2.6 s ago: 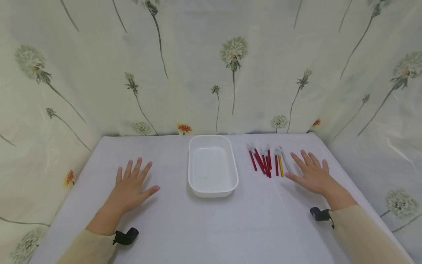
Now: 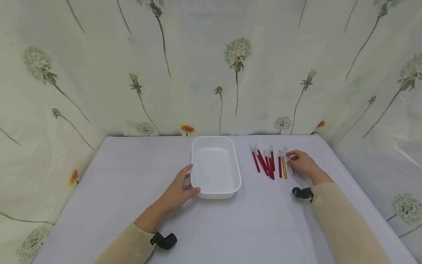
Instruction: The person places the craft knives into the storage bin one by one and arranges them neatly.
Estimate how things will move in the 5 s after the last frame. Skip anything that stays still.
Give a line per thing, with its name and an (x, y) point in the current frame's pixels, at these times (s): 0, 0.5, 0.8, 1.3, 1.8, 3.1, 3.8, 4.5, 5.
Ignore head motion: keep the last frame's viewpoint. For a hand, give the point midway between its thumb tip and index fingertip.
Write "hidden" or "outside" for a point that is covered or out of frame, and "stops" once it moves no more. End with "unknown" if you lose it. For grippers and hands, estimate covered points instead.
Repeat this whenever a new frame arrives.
silver craft knife: (289, 161) (290, 161) (290, 161) (291, 161) (292, 163) (276, 164) (261, 160) (240, 157) (226, 158)
right hand: (292, 157) (292, 157) (292, 157) (293, 156) (295, 157) (280, 155) (264, 150) (245, 149) (230, 150)

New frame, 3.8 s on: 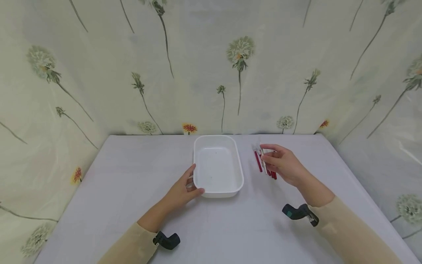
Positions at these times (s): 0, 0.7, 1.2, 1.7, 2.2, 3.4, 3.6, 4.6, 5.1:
silver craft knife: (264, 160) (243, 157) (228, 158) (217, 159) (207, 161) (203, 168) (203, 168) (203, 168) (199, 168)
right hand: (266, 150) (248, 149) (233, 150) (222, 151) (214, 154) (209, 161) stops

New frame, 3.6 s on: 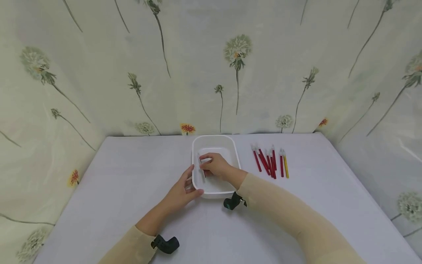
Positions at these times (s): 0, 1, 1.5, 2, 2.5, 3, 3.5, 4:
right hand: (208, 162) (209, 162) (210, 162) (212, 160) (221, 161) (239, 154) (261, 153) (277, 155)

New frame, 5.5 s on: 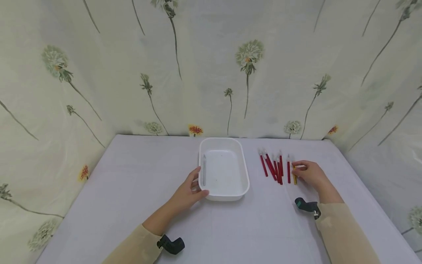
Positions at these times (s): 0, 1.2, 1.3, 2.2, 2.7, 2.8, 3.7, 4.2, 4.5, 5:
yellow craft knife: (294, 170) (295, 169) (295, 168) (288, 161) (274, 163) (271, 164) (246, 164) (233, 164) (223, 164) (216, 164)
right hand: (297, 167) (299, 163) (300, 162) (292, 155) (277, 155) (274, 156) (251, 156) (238, 157) (229, 158) (222, 158)

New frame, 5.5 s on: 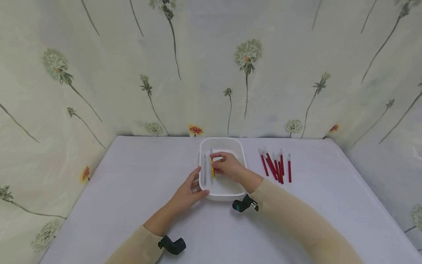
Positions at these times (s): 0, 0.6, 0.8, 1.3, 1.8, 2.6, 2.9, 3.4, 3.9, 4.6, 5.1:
yellow craft knife: (213, 164) (211, 168) (211, 169) (211, 169) (211, 170) stops
right hand: (218, 159) (217, 164) (217, 164) (216, 164) (217, 165) (219, 164) (219, 162) (224, 157) (238, 156) (263, 158) (278, 160)

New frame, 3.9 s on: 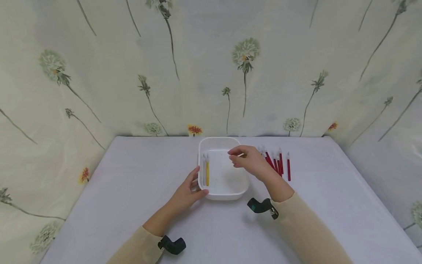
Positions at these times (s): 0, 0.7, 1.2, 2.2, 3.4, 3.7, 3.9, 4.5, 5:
right hand: (237, 155) (262, 157) (277, 159) (291, 159) (293, 162) (295, 162) (295, 163) (295, 160) (294, 157)

